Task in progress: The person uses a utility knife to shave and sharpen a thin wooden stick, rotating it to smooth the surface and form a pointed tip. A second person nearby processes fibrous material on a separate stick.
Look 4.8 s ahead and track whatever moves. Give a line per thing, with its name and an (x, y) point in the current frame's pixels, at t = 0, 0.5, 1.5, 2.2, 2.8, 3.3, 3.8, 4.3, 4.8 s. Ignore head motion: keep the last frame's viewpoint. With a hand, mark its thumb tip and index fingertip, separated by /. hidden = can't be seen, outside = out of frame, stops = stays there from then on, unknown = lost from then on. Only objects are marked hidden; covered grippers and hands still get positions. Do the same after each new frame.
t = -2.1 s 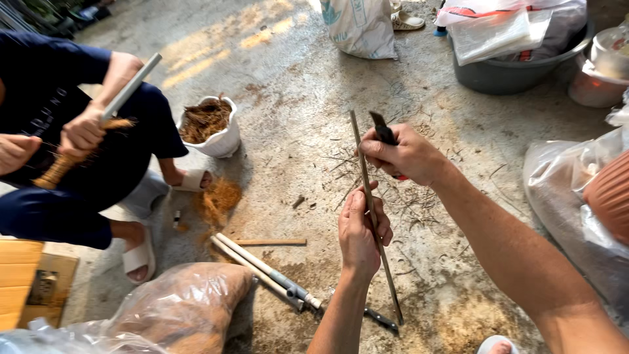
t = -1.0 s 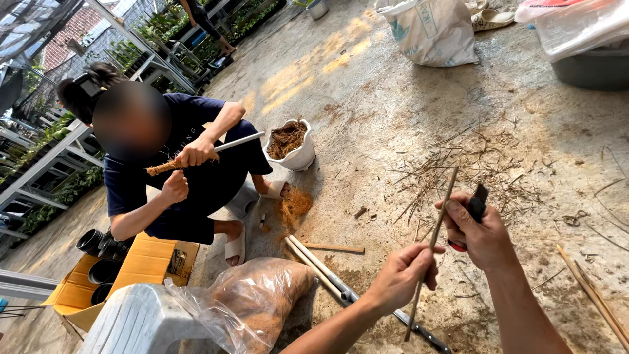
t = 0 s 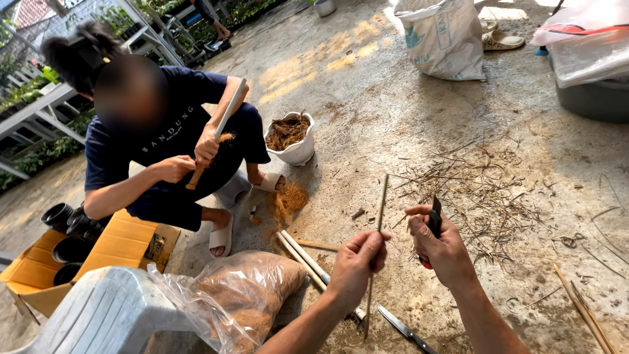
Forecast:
thin wooden stick: (374, 258) (363, 262) (380, 280) (385, 280) (388, 271) (395, 281) (398, 287) (400, 294) (397, 288)
black and red utility knife: (431, 230) (422, 229) (424, 243) (498, 194) (439, 248) (433, 239) (441, 231) (449, 226) (440, 255)
left hand: (378, 238)/(390, 243) (361, 231)/(370, 219) (393, 258)/(402, 248) (397, 263)/(407, 251) (399, 253)/(407, 236) (407, 261)/(414, 244) (412, 266)/(417, 246) (412, 276)/(417, 256) (413, 271)/(416, 251)
right hand: (414, 221)/(403, 215) (423, 233)/(412, 211) (406, 254)/(399, 227) (480, 195)/(472, 181) (413, 238)/(431, 241) (413, 227)/(427, 233) (416, 218)/(431, 229) (436, 209)/(445, 222) (422, 242)/(433, 253)

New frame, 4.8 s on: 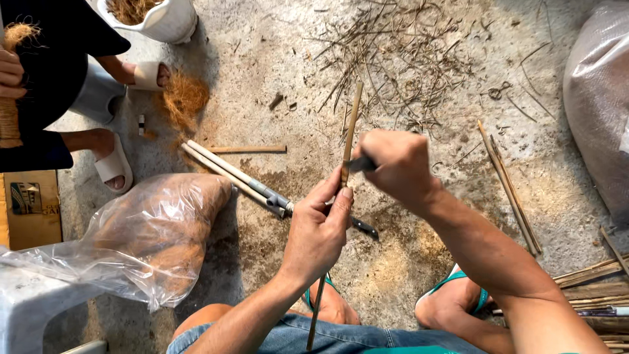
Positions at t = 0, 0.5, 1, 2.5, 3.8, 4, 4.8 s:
thin wooden stick: (335, 216) (341, 231) (340, 223) (342, 231) (335, 230) (336, 227) (331, 215)
black and red utility knife: (378, 159) (403, 105) (379, 145) (395, 115) (410, 113) (373, 158) (370, 148)
left hand: (350, 194)/(350, 165) (360, 205)/(360, 178) (353, 195)/(354, 168) (353, 191)/(367, 179) (342, 196)/(358, 186) (340, 190)/(357, 184) (332, 181)/(348, 177)
right hand: (356, 149)/(370, 158) (390, 84)/(394, 103) (357, 129)/(367, 142) (380, 104)/(387, 118) (394, 107)/(398, 118) (347, 151)/(369, 159) (344, 142)/(338, 152)

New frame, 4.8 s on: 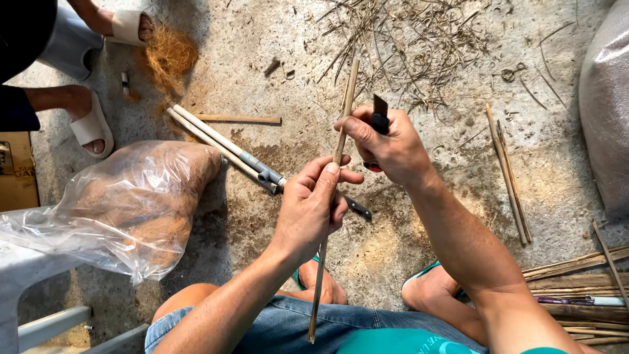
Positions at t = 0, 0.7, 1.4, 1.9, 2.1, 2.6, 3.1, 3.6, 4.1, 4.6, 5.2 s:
thin wooden stick: (330, 201) (340, 191) (343, 189) (344, 194) (349, 212) (346, 210) (346, 209) (343, 213) (349, 220) (339, 200) (341, 202)
black and red utility knife: (377, 130) (391, 109) (389, 113) (394, 101) (413, 79) (394, 105) (399, 93) (424, 93) (397, 106) (370, 149) (372, 142)
left hand: (334, 164)/(351, 161) (344, 178)/(360, 179) (346, 173)/(363, 176) (348, 171)/(365, 174) (358, 189)/(374, 193) (351, 188)/(367, 190) (353, 185)/(368, 188) (349, 193)/(365, 198) (354, 196)/(371, 202) (340, 177)/(359, 179) (342, 179)/(360, 181)
right hand: (349, 122)/(341, 132) (366, 88)/(380, 110) (369, 96)/(380, 112) (377, 81)/(382, 101) (398, 64)/(403, 84) (371, 94)/(383, 112) (380, 79)/(396, 97) (415, 84)/(415, 100) (385, 96)/(390, 113) (350, 133)/(364, 148) (352, 124)/(369, 141)

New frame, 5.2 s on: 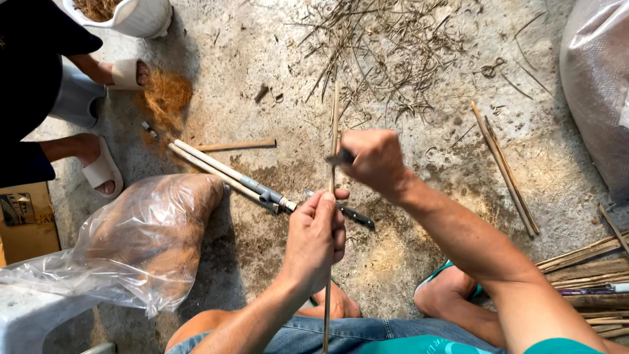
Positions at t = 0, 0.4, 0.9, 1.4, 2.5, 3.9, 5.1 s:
thin wooden stick: (330, 218) (331, 223) (323, 180) (231, 124) (262, 145) (331, 104) (336, 110)
black and red utility knife: (357, 155) (359, 158) (405, 114) (330, 196) (385, 142) (347, 162) (363, 147)
left hand: (328, 195)/(347, 196) (331, 199)/(350, 201) (326, 185)/(337, 179) (258, 155)/(265, 141) (174, 154)/(182, 146) (318, 187)/(328, 176) (325, 196)/(323, 179)
right hand: (336, 141)/(354, 155) (340, 138)/(354, 152) (383, 103)/(387, 119) (303, 208)/(295, 199) (353, 150)/(353, 143) (325, 150)/(341, 158) (338, 133)/(355, 150)

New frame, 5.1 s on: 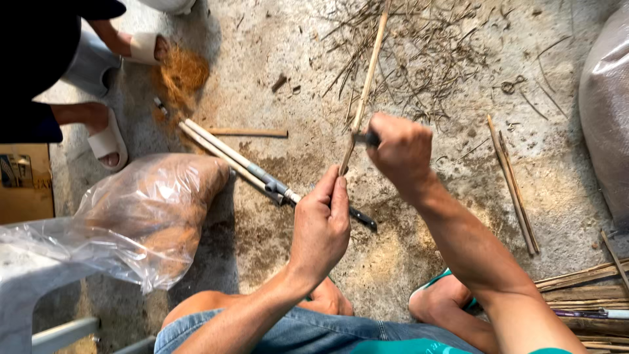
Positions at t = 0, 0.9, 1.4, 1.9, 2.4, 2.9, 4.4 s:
thin wooden stick: (366, 94) (389, 101) (397, 114) (404, 120) (403, 112) (372, 101) (369, 102)
black and red utility knife: (383, 138) (414, 97) (421, 98) (452, 64) (463, 80) (380, 143) (374, 147)
left hand: (344, 179)/(343, 163) (353, 198)/(358, 180) (360, 203)/(364, 191) (362, 209)/(368, 204) (356, 200)/(358, 189) (340, 186)/(340, 172) (337, 189)/(332, 162)
right hand: (361, 121)/(375, 139) (398, 92)/(404, 108) (419, 83)/(418, 99) (443, 57)/(440, 72) (445, 79)/(454, 93) (356, 126)/(370, 142) (347, 141)/(371, 148)

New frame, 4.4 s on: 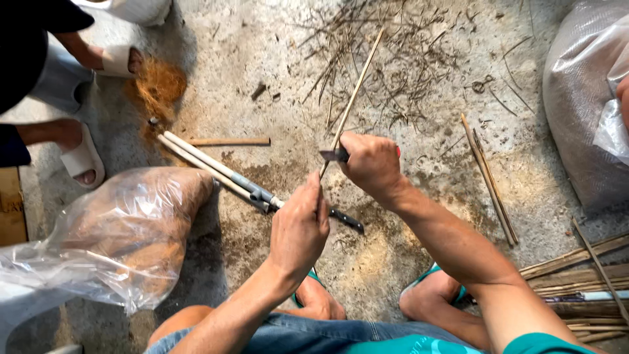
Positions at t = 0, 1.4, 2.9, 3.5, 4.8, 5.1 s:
thin wooden stick: (347, 112) (358, 142) (350, 96) (331, 107) (356, 128) (360, 130)
black and red utility knife: (356, 154) (416, 98) (380, 137) (351, 156) (387, 105) (387, 116)
left hand: (323, 199)/(315, 172) (325, 217)/(320, 194) (321, 189)/(337, 182) (320, 194)/(329, 180) (336, 210)/(343, 191) (340, 211)/(345, 194)
right hand: (329, 150)/(353, 155) (399, 91)/(402, 104) (352, 129)/(357, 148) (326, 146)/(341, 155) (372, 102)/(378, 117) (369, 109)/(373, 121)

